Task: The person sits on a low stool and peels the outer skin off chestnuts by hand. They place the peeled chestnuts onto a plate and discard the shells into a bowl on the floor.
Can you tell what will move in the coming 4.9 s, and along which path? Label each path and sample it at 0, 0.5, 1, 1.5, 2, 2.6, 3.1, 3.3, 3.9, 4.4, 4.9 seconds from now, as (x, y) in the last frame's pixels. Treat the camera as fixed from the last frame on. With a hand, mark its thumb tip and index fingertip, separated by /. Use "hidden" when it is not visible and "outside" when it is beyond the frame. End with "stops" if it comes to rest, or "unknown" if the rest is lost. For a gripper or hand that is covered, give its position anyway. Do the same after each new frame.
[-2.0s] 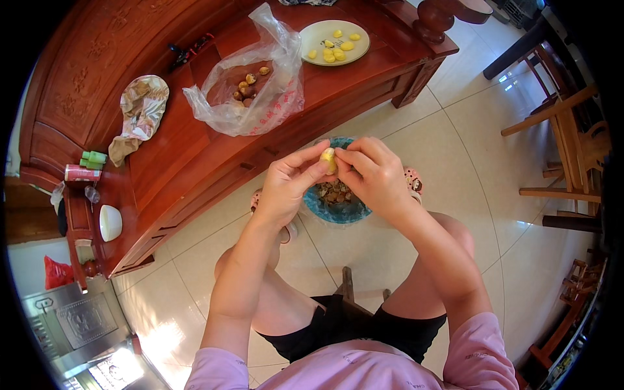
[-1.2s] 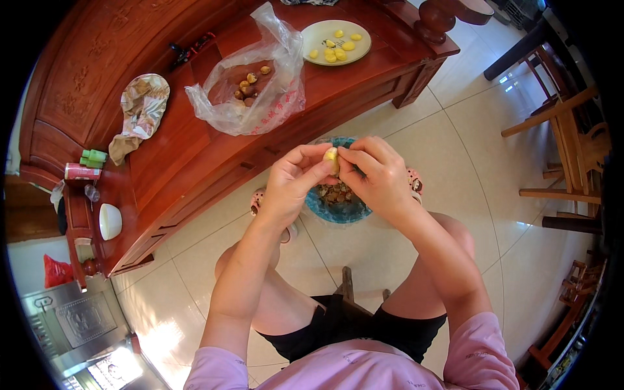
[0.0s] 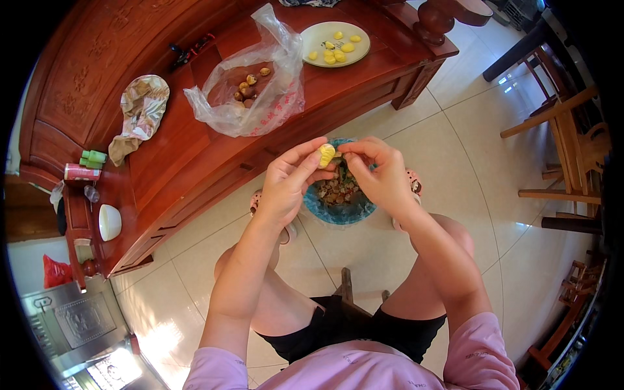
left hand: (316, 153)/(324, 141) (326, 161)/(329, 150) (324, 162)/(325, 147) (321, 160)/(325, 146) (315, 154)/(318, 145) (323, 161)/(326, 148) (307, 151)/(317, 139) (315, 156)/(321, 143) (305, 148)/(315, 140) (321, 158)/(322, 146) (318, 155)/(324, 147)
right hand: (348, 159)/(345, 151) (343, 166)/(344, 160) (344, 158)/(343, 153) (348, 154)/(350, 151) (339, 163)/(344, 155) (345, 163)/(347, 157) (350, 148)/(342, 155) (343, 148)/(340, 156) stops

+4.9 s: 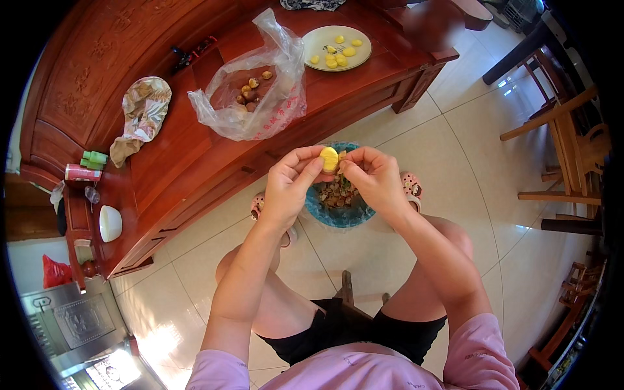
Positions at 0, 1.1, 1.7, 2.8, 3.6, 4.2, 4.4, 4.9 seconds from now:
yellow partly peeled chestnut: (330, 159) (327, 161) (326, 164) (328, 162) (325, 167) (317, 154) (310, 150) (324, 157)
left hand: (320, 159)/(326, 151) (322, 160)/(327, 147) (317, 158)/(326, 148) (319, 158)/(321, 155) (313, 160)/(325, 146) (301, 149)/(316, 145) (296, 148)/(305, 142) (310, 154)/(314, 152)
right hand: (344, 165)/(342, 164) (342, 169)/(345, 163) (352, 157)/(353, 156) (341, 170)/(344, 164) (353, 161)/(358, 158) (351, 169)/(357, 173) (351, 171)/(356, 176) (341, 168)/(343, 158)

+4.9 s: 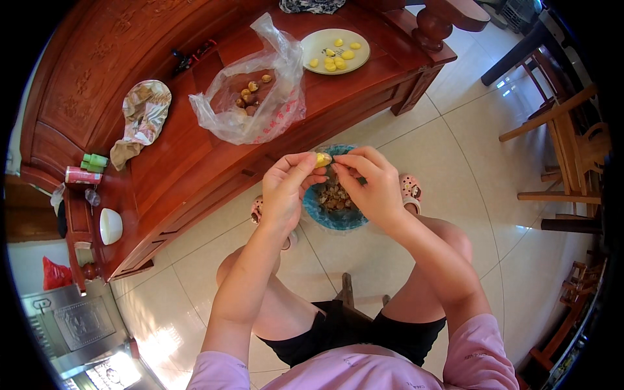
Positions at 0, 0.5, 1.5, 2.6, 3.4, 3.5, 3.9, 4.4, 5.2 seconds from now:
yellow partly peeled chestnut: (323, 160) (331, 167) (331, 162) (331, 167) (308, 151) (308, 153) (322, 158) (332, 166) (333, 168)
left hand: (309, 157)/(313, 155) (325, 167)/(324, 164) (327, 167)/(324, 158) (325, 176)/(324, 155) (300, 155)/(300, 146) (299, 155)/(301, 145) (311, 161)/(316, 151) (323, 168)/(326, 157) (321, 168)/(328, 157)
right hand: (340, 171)/(342, 161) (345, 170)/(349, 166) (347, 165)/(352, 163) (354, 156)/(360, 153) (357, 158)/(364, 156) (353, 159)/(360, 156) (341, 168)/(341, 157) (345, 169)/(347, 163) (347, 168)/(350, 163)

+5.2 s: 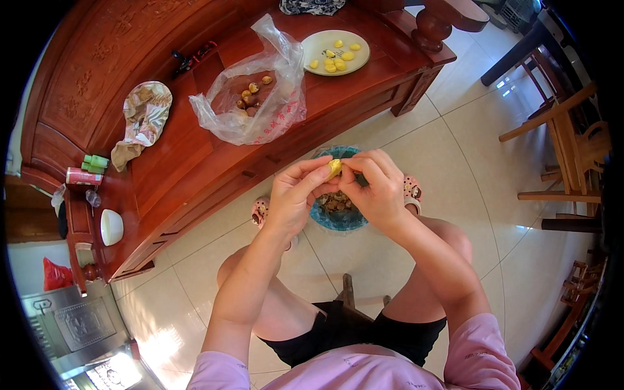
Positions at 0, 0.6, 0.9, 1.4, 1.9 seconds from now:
yellow partly peeled chestnut: (333, 169) (323, 159) (327, 161) (333, 171) (319, 170)
left hand: (322, 168)/(329, 158) (309, 159)/(321, 147) (312, 163)/(321, 151) (320, 168)/(328, 159) (298, 162)/(321, 154)
right hand: (347, 168)/(351, 163) (357, 156)/(355, 155) (344, 164)/(345, 155) stops

